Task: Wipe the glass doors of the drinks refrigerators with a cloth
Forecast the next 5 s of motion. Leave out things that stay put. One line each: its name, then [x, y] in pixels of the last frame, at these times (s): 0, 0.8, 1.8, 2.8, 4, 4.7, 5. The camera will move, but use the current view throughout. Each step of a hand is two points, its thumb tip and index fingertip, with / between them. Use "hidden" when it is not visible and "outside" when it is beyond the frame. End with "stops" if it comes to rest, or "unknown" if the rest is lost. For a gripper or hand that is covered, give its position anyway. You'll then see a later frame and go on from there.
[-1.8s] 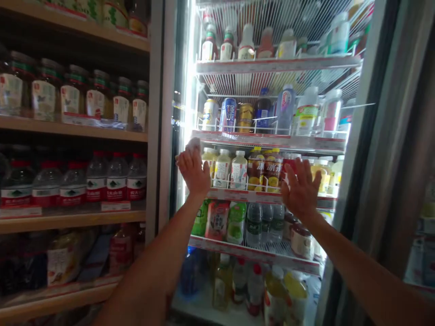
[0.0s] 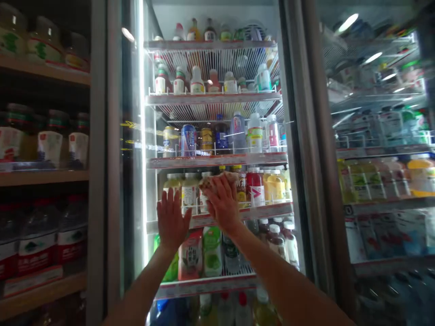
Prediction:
small pale wiping cloth: [221, 181] [249, 212] [277, 252] [248, 278] [191, 289] [138, 316] outside
right hand: [212, 201]/[208, 190] [247, 233]/[241, 218] [275, 279]/[262, 264] [254, 301]/[239, 291] [188, 317]/[174, 309] outside outside

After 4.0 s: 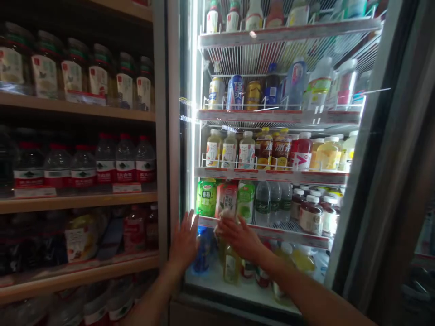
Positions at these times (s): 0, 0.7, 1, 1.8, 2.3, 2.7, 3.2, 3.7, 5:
small pale wiping cloth: [228, 219] [188, 226] [195, 234] [283, 215] [301, 208] [349, 220] [357, 209] [283, 207] [247, 187]
left hand: [192, 233]/[198, 214] [170, 225]/[175, 207] [170, 228]/[175, 211] [224, 236]/[231, 216] [230, 233]/[236, 216] [240, 228]/[243, 211] [235, 232]/[240, 213] [222, 233]/[225, 213] [206, 232]/[212, 213]
right hand: [225, 236]/[215, 228] [189, 242]/[181, 235] [200, 239]/[190, 232] [278, 240]/[269, 228] [293, 218]/[287, 207] [334, 238]/[339, 223] [339, 230]/[348, 215] [283, 226]/[272, 215] [245, 221]/[236, 212]

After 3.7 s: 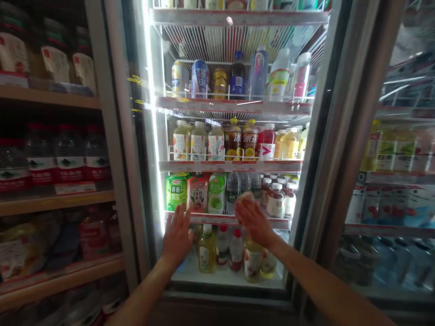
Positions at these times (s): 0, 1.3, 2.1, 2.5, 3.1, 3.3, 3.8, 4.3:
small pale wiping cloth: [246, 198] [213, 182] [275, 183] [276, 185] [282, 164] [275, 165] [287, 151] [257, 153]
left hand: [188, 229]/[191, 209] [171, 230]/[179, 210] [200, 201]/[200, 183] [204, 193]/[202, 174] [205, 193]/[202, 175] [205, 194]/[203, 176] [204, 195]/[203, 177] [209, 193]/[206, 174]
right hand: [246, 216]/[236, 206] [211, 215]/[201, 207] [272, 195]/[266, 181] [282, 194]/[277, 179] [269, 182]/[268, 166] [263, 184]/[259, 168] [262, 172]/[263, 154] [256, 172]/[253, 154]

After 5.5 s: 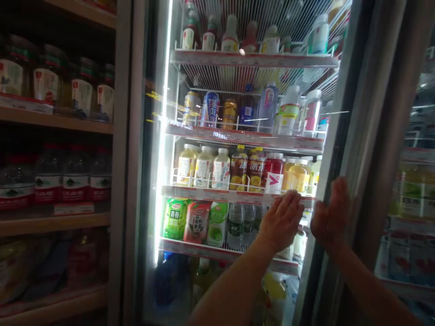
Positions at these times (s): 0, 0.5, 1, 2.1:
small pale wiping cloth: [291, 197] [264, 184] [192, 171] [210, 188]
left hand: [297, 221]/[299, 205] [260, 205]/[265, 187] [216, 193]/[215, 176] [207, 205]/[209, 189]
right hand: [317, 206]/[336, 187] [303, 205]/[314, 186] [297, 204]/[314, 186] [298, 205]/[312, 187]

